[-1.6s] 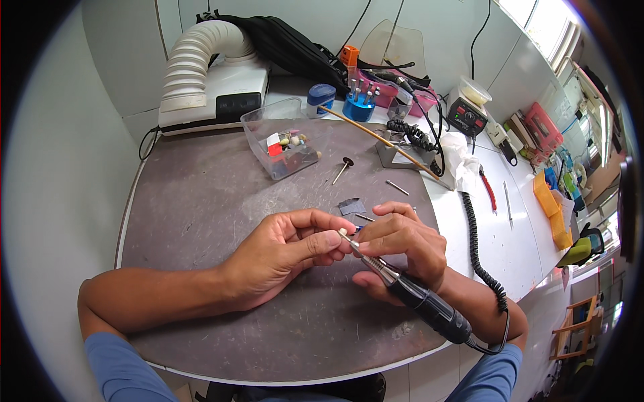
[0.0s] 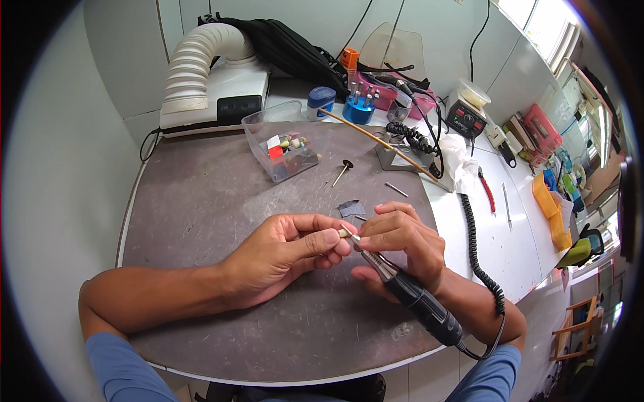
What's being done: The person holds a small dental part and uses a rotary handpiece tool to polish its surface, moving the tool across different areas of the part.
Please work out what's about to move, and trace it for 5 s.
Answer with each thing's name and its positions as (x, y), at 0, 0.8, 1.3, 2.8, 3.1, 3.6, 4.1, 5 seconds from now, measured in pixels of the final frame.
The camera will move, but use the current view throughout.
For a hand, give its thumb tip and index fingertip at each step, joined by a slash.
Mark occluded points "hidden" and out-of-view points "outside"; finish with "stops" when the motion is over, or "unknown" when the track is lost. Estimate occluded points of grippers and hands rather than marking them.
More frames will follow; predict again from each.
black and silver rotary handpiece: (406, 290) (410, 295) (414, 291) (418, 288) (432, 280) (438, 271) (419, 296) (411, 299)
small ivory dental crown: (342, 233) (338, 228) (335, 230) (344, 246) (338, 238) stops
left hand: (337, 235)/(350, 233) (335, 232)/(346, 225) (333, 238)/(341, 222) (337, 251)/(346, 238) (336, 242)/(342, 231) (336, 242)/(344, 234) (336, 243)/(338, 231) (337, 244)/(333, 237)
right hand: (352, 270)/(366, 245) (353, 276)/(367, 249) (359, 270)/(371, 245) (360, 268)/(366, 250) (376, 266)/(381, 248) (369, 259)/(381, 239) (357, 267)/(374, 249) (355, 265)/(367, 248)

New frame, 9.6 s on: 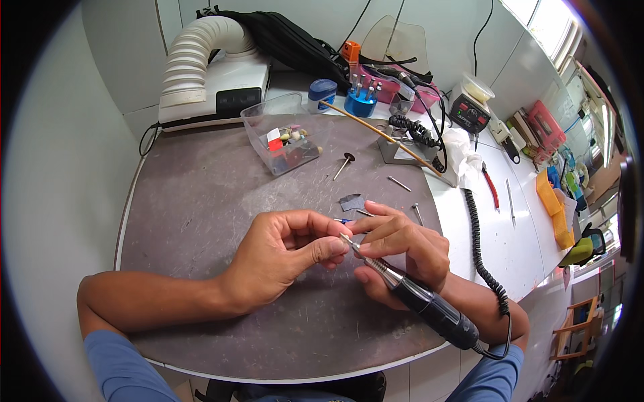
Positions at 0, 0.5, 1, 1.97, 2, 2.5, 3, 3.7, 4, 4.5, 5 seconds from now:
right hand: (358, 267)/(367, 251) (359, 264)/(368, 247) (356, 270)/(367, 252) (355, 281)/(369, 264) (355, 281)/(368, 264) (357, 272)/(370, 259) (358, 265)/(368, 250) (360, 264)/(370, 252) (360, 264)/(369, 252) (356, 264)/(365, 249) (358, 262)/(368, 245)

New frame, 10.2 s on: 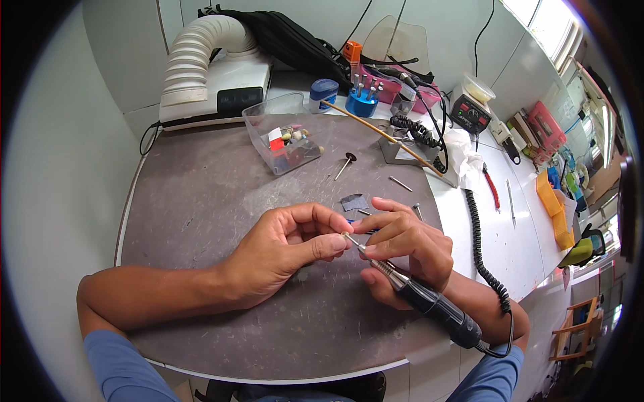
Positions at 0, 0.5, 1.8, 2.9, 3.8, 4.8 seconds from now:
black and silver rotary handpiece: (420, 296) (415, 298) (416, 296) (414, 298) (412, 308) (413, 296)
right hand: (365, 263)/(375, 251) (359, 265)/(370, 253) (359, 265)/(369, 250) (357, 266)/(368, 251) (355, 277)/(365, 266) (359, 261)/(370, 248)

